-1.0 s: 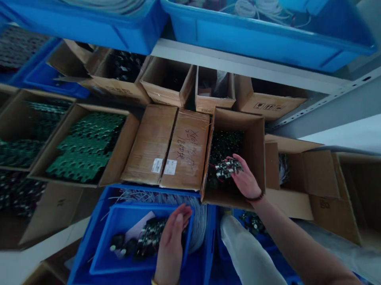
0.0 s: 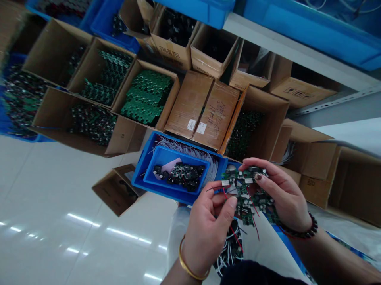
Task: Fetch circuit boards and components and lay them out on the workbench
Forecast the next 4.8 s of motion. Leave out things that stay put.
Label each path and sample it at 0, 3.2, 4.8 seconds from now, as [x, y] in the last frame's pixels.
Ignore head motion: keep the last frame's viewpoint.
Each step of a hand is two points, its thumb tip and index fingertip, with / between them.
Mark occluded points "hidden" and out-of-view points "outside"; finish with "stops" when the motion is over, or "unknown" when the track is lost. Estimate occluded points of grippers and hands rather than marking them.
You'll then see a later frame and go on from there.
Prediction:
green circuit board panel with red wires: [249, 195] [185, 169] [185, 169]
left hand: [234, 199]/[224, 186] [206, 179]/[202, 180] [227, 192]/[225, 172]
right hand: [257, 176]/[245, 163] [238, 153]/[237, 151] [250, 182]/[243, 176]

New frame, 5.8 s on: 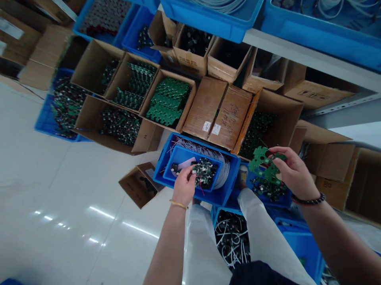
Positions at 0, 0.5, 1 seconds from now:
green circuit board panel: [265, 165] [238, 172] [227, 205]
left hand: [195, 172]/[196, 166] [200, 165]/[207, 173] [223, 211]/[221, 195]
right hand: [271, 158]/[268, 152] [244, 170]/[242, 164] [238, 205]/[229, 174]

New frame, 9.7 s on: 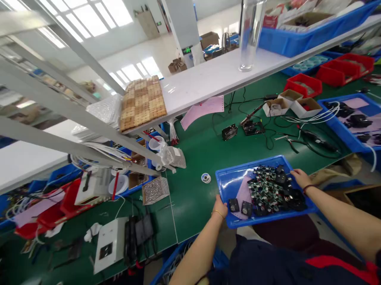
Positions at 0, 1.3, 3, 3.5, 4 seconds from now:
shallow blue plastic tray: [262, 191] [218, 187] stops
green circuit board panel: [265, 192] [226, 187] [223, 176] [251, 187] [268, 160]
green circuit board panel: [269, 179] [235, 174] [254, 158] stops
left hand: [224, 204]/[222, 198] [223, 194]/[215, 188] [218, 173]/[211, 172] [235, 187]/[231, 180] [200, 212]/[201, 205]
right hand: [290, 171]/[291, 172] [231, 195]/[232, 176] [271, 164]/[276, 165] [252, 178]/[251, 175] [273, 159]/[278, 158]

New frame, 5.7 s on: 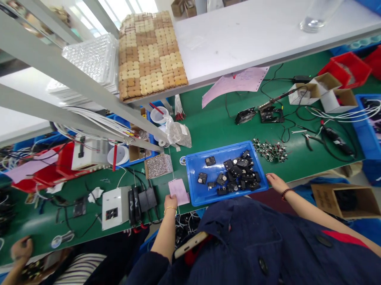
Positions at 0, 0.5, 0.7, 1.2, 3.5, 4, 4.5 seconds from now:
pink paper slip: [179, 192] [187, 185] [181, 199] stops
pile of black plastic components: [237, 175] [237, 175] [237, 175] [237, 175] [226, 151] [223, 148] [223, 147]
left hand: [173, 195]/[170, 196] [189, 189]/[186, 190] [181, 190]/[182, 194] [194, 193]/[191, 190] unknown
right hand: [267, 176]/[265, 177] [262, 177]/[261, 178] [262, 178]/[261, 178] [264, 178]/[262, 177] [267, 149]/[267, 156] [264, 144]/[265, 149] [262, 147]/[269, 151]

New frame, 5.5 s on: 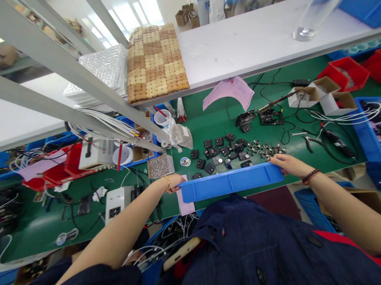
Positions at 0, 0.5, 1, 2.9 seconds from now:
shallow blue plastic tray: [231, 182] [234, 194] [236, 196] [186, 237]
left hand: [185, 181]/[178, 186] [183, 198]/[186, 195] [185, 197]/[186, 199] outside
right hand: [269, 159]/[276, 165] [274, 170]/[281, 176] [275, 175]/[285, 180] [208, 225]/[198, 220]

